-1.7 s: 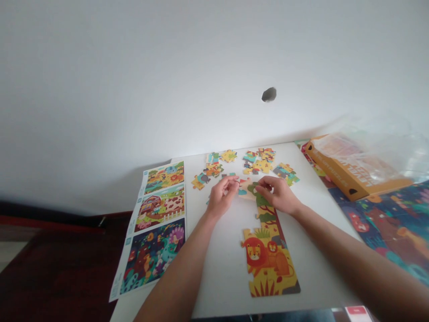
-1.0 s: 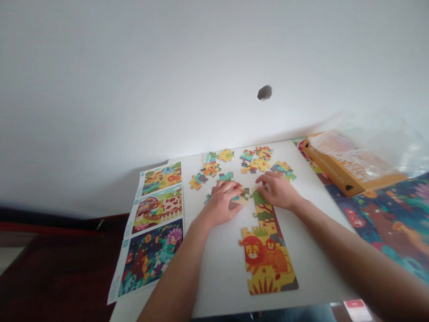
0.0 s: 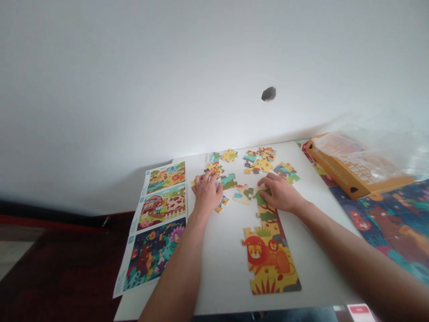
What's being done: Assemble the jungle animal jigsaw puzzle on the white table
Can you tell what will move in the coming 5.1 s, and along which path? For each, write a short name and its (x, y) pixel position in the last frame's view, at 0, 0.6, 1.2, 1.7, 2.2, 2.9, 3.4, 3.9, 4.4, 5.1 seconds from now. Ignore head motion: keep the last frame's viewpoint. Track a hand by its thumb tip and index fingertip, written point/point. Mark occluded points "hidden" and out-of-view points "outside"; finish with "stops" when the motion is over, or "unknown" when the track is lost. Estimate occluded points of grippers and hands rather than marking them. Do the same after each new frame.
green treetop puzzle piece: hidden hidden hidden hidden hidden hidden (211, 180) (203, 169) (231, 180) (244, 192)
yellow, blue and grey puzzle piece: (198, 181) (195, 182) hidden hidden hidden (191, 186) (185, 191) (190, 188) (196, 186) (196, 186)
left hand: (218, 185)/(219, 176) (219, 183)/(218, 180) (216, 183)/(211, 172) (213, 183)/(211, 173) (213, 182)/(208, 172) (213, 180)/(212, 171) (216, 182)/(206, 178) (203, 176)/(200, 171) (228, 184)/(226, 172) (239, 191)/(242, 182)
right hand: (263, 192)/(259, 186) (263, 192)/(258, 186) (263, 191)/(259, 186) (263, 191)/(258, 186) (263, 191)/(258, 186) (263, 191)/(258, 186) (263, 191)/(258, 186) (260, 194)/(252, 192) (265, 192)/(250, 185) (269, 188)/(257, 186)

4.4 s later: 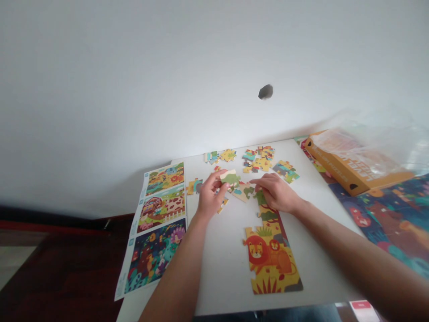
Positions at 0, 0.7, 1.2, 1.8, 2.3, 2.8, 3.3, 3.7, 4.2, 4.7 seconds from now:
green treetop puzzle piece: (230, 180) (243, 191) (246, 196) (245, 200) (243, 199) (243, 203) (247, 202) (248, 199) (247, 200) (238, 191)
left hand: (228, 184)/(225, 172) (238, 191)/(241, 181) (242, 203)/(247, 188) (248, 207)/(251, 190) (247, 199)/(250, 189) (242, 210)/(249, 194) (252, 208)/(253, 195) (246, 200)/(253, 188) (249, 207)/(251, 192) (239, 196)/(244, 182)
right hand: (265, 190)/(249, 185) (268, 187)/(257, 185) (264, 192)/(259, 188) (266, 194)/(260, 191) (267, 197)/(260, 192) (267, 196)/(260, 193) (266, 196)/(259, 193) (258, 196)/(255, 192) (278, 174)/(283, 162) (278, 176)/(284, 162)

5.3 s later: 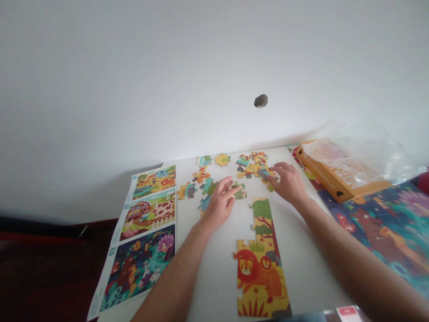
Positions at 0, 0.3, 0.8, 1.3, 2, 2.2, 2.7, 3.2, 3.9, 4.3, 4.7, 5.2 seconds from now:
teal and green edge puzzle piece: (204, 161) (204, 161) (204, 161) (204, 161) (204, 161) (204, 161) (204, 161) (204, 161) (207, 159) (214, 163) (240, 211) (244, 215)
yellow animal puzzle piece: (254, 168) (254, 168) (250, 175) (249, 177) (244, 179) stops
left hand: (232, 197)/(243, 189) (233, 198)/(241, 192) (235, 199)/(236, 187) (235, 199)/(236, 186) (236, 200)/(237, 187) (236, 200)/(238, 187) (236, 200)/(238, 188) (232, 196)/(235, 188) (209, 162)/(205, 160) (214, 171)/(212, 155) (237, 215)/(248, 207) (240, 224)/(248, 219)
right hand: (270, 177)/(269, 172) (270, 178)/(267, 175) (257, 181)/(256, 169) (258, 177)/(258, 169) (256, 185)/(252, 177) (258, 182)/(255, 174) (256, 187)/(254, 182) (258, 183)/(258, 183) (260, 185)/(256, 182) (256, 197)/(254, 184) (255, 210)/(252, 183) (254, 212)/(250, 183)

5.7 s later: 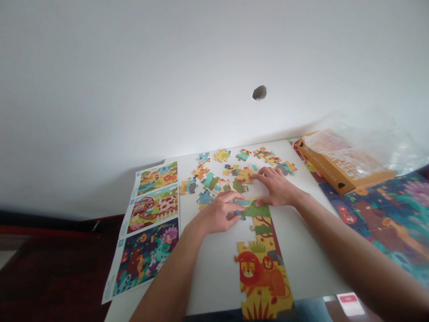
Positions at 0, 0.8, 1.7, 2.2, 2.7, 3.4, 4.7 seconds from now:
teal and green edge puzzle piece: (244, 207) (246, 202) (246, 202) (246, 202) (247, 202) (243, 200) (242, 198)
assembled lion puzzle section: (263, 261) (263, 261) (263, 261) (263, 261) (264, 250) (261, 244) (263, 243)
teal and olive puzzle piece: (210, 181) (210, 182) (211, 171) stops
yellow animal puzzle piece: (245, 174) (245, 174) (247, 167) stops
left hand: (240, 216)/(246, 212) (223, 200)/(225, 182) (217, 189)/(221, 178) (220, 187)/(226, 180) (244, 216)/(251, 210) (239, 204)/(247, 204) (224, 188)/(236, 182)
right hand: (255, 205)/(250, 178) (258, 195)/(253, 181) (259, 183)/(250, 179) (257, 186)/(253, 175) (265, 175)/(267, 162) (285, 171)/(279, 163) (277, 177)/(272, 162)

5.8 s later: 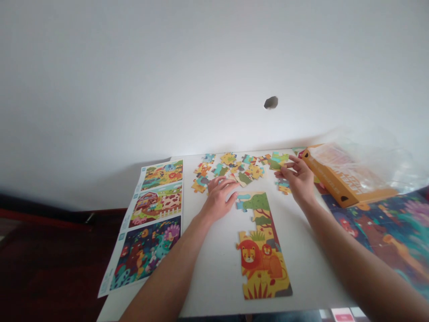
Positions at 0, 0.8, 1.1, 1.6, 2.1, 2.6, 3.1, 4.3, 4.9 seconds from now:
green treetop puzzle piece: (244, 178) (244, 178) (244, 178) (243, 178) (241, 179) (244, 199) (241, 213) (238, 213) (246, 218)
lime and blue puzzle piece: (279, 161) hidden hidden (276, 171) stops
yellow animal puzzle piece: (255, 172) (254, 168) (255, 167) (261, 164) stops
left hand: (235, 192)/(240, 185) (239, 195)/(244, 189) (240, 196)/(246, 189) (240, 196)/(244, 191) (238, 193)/(244, 189) (235, 197)/(239, 196) (238, 206)/(242, 203) (237, 205)/(238, 205) (240, 209)/(247, 205)
right hand: (281, 167)/(286, 158) (255, 189)/(250, 186) (254, 188)/(251, 181) (254, 188)/(250, 176) (254, 187)/(249, 181) (251, 199)/(249, 190) (256, 198)/(253, 196) (257, 198)/(254, 192) (257, 198)/(254, 191)

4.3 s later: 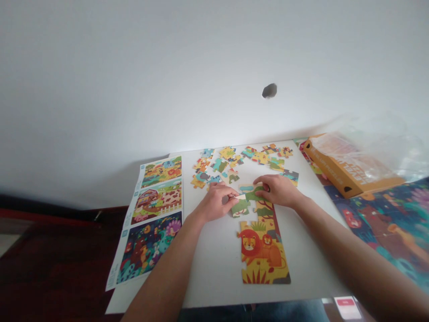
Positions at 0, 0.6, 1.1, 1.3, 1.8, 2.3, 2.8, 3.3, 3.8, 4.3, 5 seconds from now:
green treetop puzzle piece: (239, 207) (247, 212) (248, 210) (247, 209) (249, 212) (248, 210) (249, 211) (249, 209) (246, 210) stops
left hand: (238, 199)/(239, 199) (241, 203)/(247, 199) (245, 210)/(242, 203) (246, 209)/(242, 203) (252, 224)/(253, 202) (250, 220)/(251, 202) (250, 220)/(252, 203) (250, 220)/(251, 198) (248, 220)/(246, 201) (248, 221)/(247, 201) (251, 223)/(246, 200)

